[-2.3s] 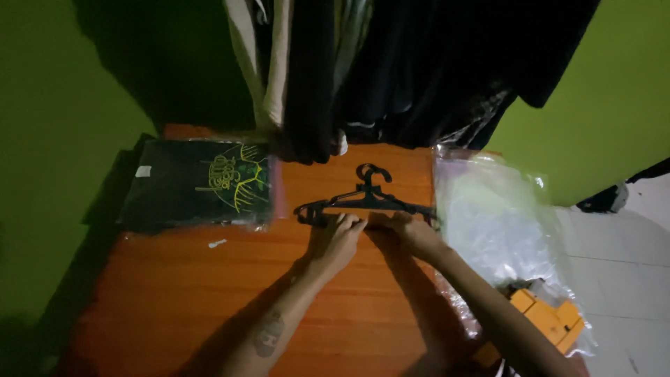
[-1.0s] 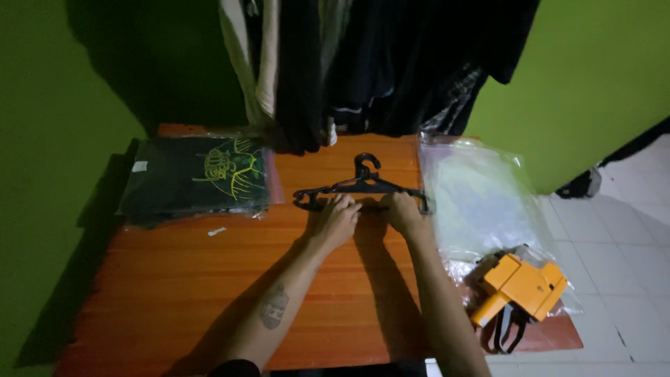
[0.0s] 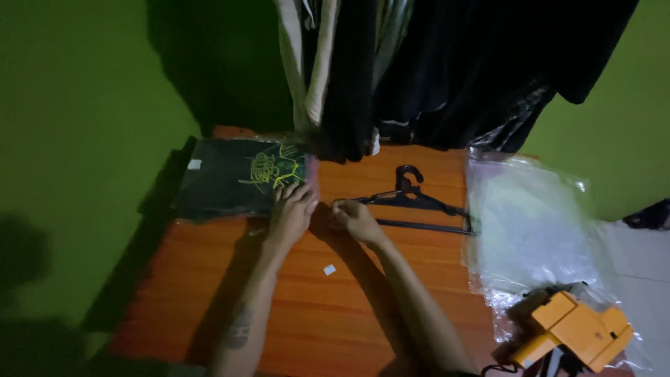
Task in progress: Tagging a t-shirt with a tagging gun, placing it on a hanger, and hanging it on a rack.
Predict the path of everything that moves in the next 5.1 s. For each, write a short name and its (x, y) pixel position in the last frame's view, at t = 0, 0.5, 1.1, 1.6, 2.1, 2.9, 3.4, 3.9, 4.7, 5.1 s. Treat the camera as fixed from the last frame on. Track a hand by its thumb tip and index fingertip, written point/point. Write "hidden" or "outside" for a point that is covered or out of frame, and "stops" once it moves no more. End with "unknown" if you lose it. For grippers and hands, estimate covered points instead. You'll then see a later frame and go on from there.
black Lamb of God t-shirt: (245, 179) (281, 193) (317, 227) (358, 242) (376, 253) (373, 253) (375, 254) (385, 248) (376, 252) (380, 251)
clear zip bag: (248, 179) (286, 193) (321, 227) (363, 243) (381, 254) (377, 253) (379, 255) (390, 249) (380, 252) (384, 251)
left hand: (315, 203)/(315, 195) (348, 232)/(346, 230) (388, 269)/(387, 269) (380, 251)/(376, 221) (348, 228)/(334, 207) (295, 196)/(284, 182) (326, 215)/(318, 187) (330, 217)/(326, 199) (334, 222)/(314, 231) (334, 232)/(323, 228)
right hand: (337, 208)/(332, 207) (353, 202)/(345, 202) (393, 200)/(396, 205) (430, 220)/(438, 218) (441, 242)/(457, 224) (440, 239)/(456, 223) (462, 227)/(449, 224) (454, 236)/(464, 226) (434, 244)/(440, 238) (439, 246)/(445, 234)

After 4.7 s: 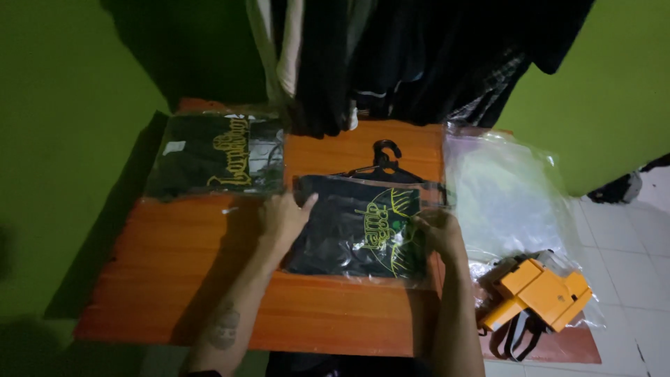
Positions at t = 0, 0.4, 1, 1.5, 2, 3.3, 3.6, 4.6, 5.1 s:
black Lamb of God t-shirt: (358, 228) (362, 227) (241, 158) (214, 149) (209, 149) (181, 162) (180, 160) (225, 164) (226, 162)
clear zip bag: (362, 228) (366, 227) (245, 158) (218, 149) (213, 148) (193, 156) (192, 154) (230, 164) (232, 162)
bagged black t-shirt with gold lettering: (218, 155) (218, 155) hidden hidden hidden hidden hidden (213, 205) (281, 208)
bagged black t-shirt with white print: hidden hidden hidden hidden hidden (262, 193) (274, 203) (277, 131) (277, 131)
left hand: (315, 200)/(295, 209) (315, 210)/(305, 206) (182, 142)/(176, 137) (236, 176)/(217, 136) (256, 169)/(255, 150) (221, 149)/(223, 151) (223, 154)/(228, 162) (266, 194)/(271, 172) (270, 197)/(266, 190)
right hand: (415, 219)/(421, 213) (420, 220)/(425, 209) (315, 158)/(316, 138) (296, 171)/(285, 161) (285, 172)/(283, 150) (303, 228)/(307, 220) (332, 242)/(333, 232) (286, 182)/(281, 184) (333, 172)/(311, 180)

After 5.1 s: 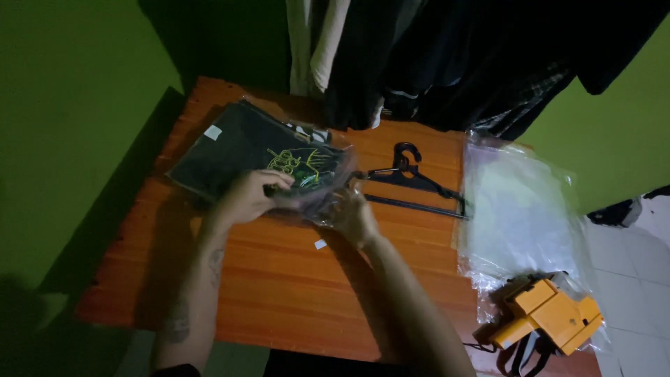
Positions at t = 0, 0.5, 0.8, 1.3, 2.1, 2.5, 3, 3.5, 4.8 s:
black Lamb of God t-shirt: (252, 158) (237, 130) (226, 146) (347, 208) (378, 223) (370, 225) (370, 225) (368, 224) (362, 228)
clear zip bag: (258, 159) (241, 125) (232, 144) (352, 210) (381, 223) (374, 225) (373, 225) (372, 225) (366, 229)
bagged black t-shirt with gold lettering: (298, 209) (263, 167) (251, 163) (240, 154) stops
left hand: (293, 199)/(289, 191) (204, 138)/(222, 138) (254, 157)/(258, 158) (396, 249)/(402, 231) (441, 199)/(423, 213) (433, 208)/(430, 212) (429, 223)/(429, 217) (438, 219)/(437, 215) (427, 224)/(423, 232)
right hand: (358, 180)/(333, 184) (332, 181)/(319, 176) (322, 169)/(300, 165) (451, 207)/(423, 206) (443, 205)/(437, 211) (439, 219)/(435, 218) (434, 231)/(436, 220) (438, 234)/(443, 220) (438, 231)/(442, 241)

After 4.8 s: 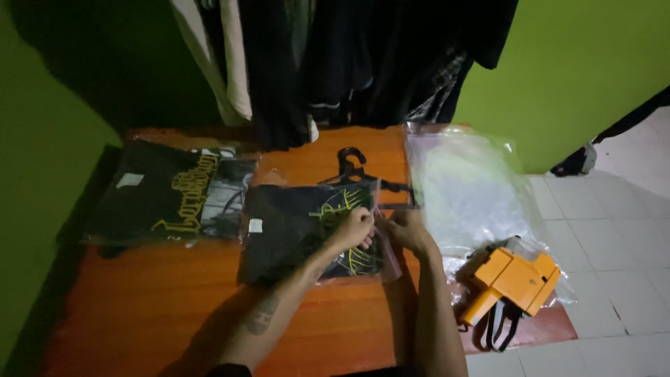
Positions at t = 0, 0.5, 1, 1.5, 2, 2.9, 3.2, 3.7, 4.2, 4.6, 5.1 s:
black Lamb of God t-shirt: (312, 232) (313, 231) (311, 229) (313, 230) (313, 230) (311, 230) (315, 230) (319, 228) (333, 226) (346, 226) (352, 218)
clear zip bag: (316, 232) (316, 231) (315, 229) (316, 230) (316, 230) (316, 230) (321, 230) (323, 229) (336, 226) (344, 226) (331, 215)
left hand: (373, 214)/(372, 222) (380, 215)/(372, 220) (376, 222)/(371, 229) (368, 209)/(360, 222) (340, 196)/(336, 211) (344, 211)/(344, 194) (352, 201)/(344, 195) (298, 192)/(289, 180) (287, 203)/(281, 201) (279, 201)/(280, 196) (273, 190)/(281, 174)
right hand: (384, 218)/(391, 226) (384, 227)/(379, 213) (388, 233)/(376, 209) (383, 224)/(378, 210) (388, 228)/(381, 212) (392, 250)/(385, 207) (398, 230)/(394, 212) (372, 226)/(373, 218) (383, 217)/(381, 206) (396, 212)/(396, 197) (406, 206)/(402, 198)

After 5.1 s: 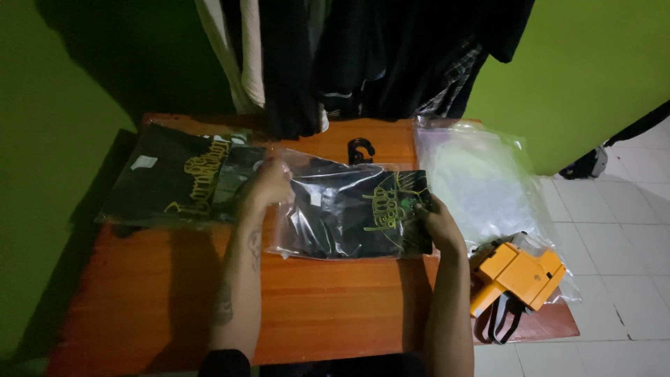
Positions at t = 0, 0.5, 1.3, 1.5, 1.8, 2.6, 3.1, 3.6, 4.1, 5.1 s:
black Lamb of God t-shirt: (362, 214) (365, 216) (401, 218) (407, 220) (442, 216) (443, 221) (439, 214) (456, 160) (400, 186) (185, 268)
clear zip bag: (341, 209) (333, 215) (351, 222) (356, 223) (346, 224) (343, 228) (340, 227) (336, 224) (332, 242) (332, 242)
left hand: (286, 182)/(294, 167) (290, 199)/(289, 171) (380, 222)/(371, 193) (377, 226)/(364, 197) (368, 232)/(352, 199) (363, 235)/(346, 202) (359, 235)/(341, 202) (390, 230)/(361, 197) (366, 215)/(367, 211) (128, 288)/(52, 326)
right hand: (415, 205)/(412, 197) (407, 208)/(415, 189) (448, 199)/(453, 186) (453, 206)/(456, 197) (480, 200)/(483, 194) (415, 200)/(410, 178) (438, 195)/(432, 183) (494, 157)/(484, 142) (433, 148)/(439, 115) (190, 243)/(167, 209)

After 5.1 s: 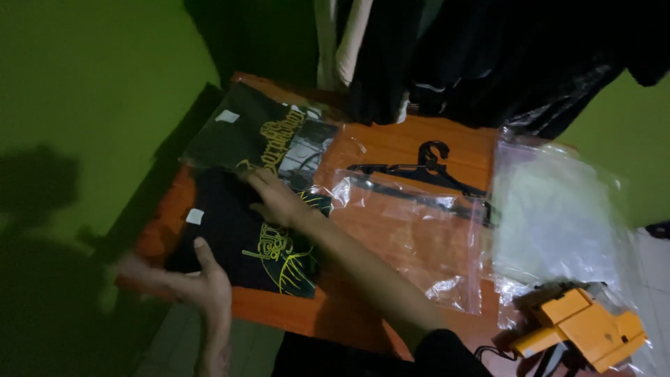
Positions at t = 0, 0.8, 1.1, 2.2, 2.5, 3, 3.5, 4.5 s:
clear zip bag: (403, 239) (405, 233) (406, 234) (457, 194) (401, 240) (411, 264) (419, 245) (407, 239)
left hand: (201, 238)/(134, 254) (327, 239)/(314, 209) (318, 241)/(307, 210) (426, 138)/(431, 141) (369, 182)/(366, 178) (374, 188)/(359, 171) (372, 153)/(366, 159) (387, 149)/(385, 154)
right hand: (256, 209)/(243, 172) (458, 224)/(489, 196) (470, 225)/(494, 200) (533, 185)/(556, 165) (479, 182)/(496, 173) (456, 197)/(464, 196) (483, 185)/(475, 190) (478, 199)/(474, 199)

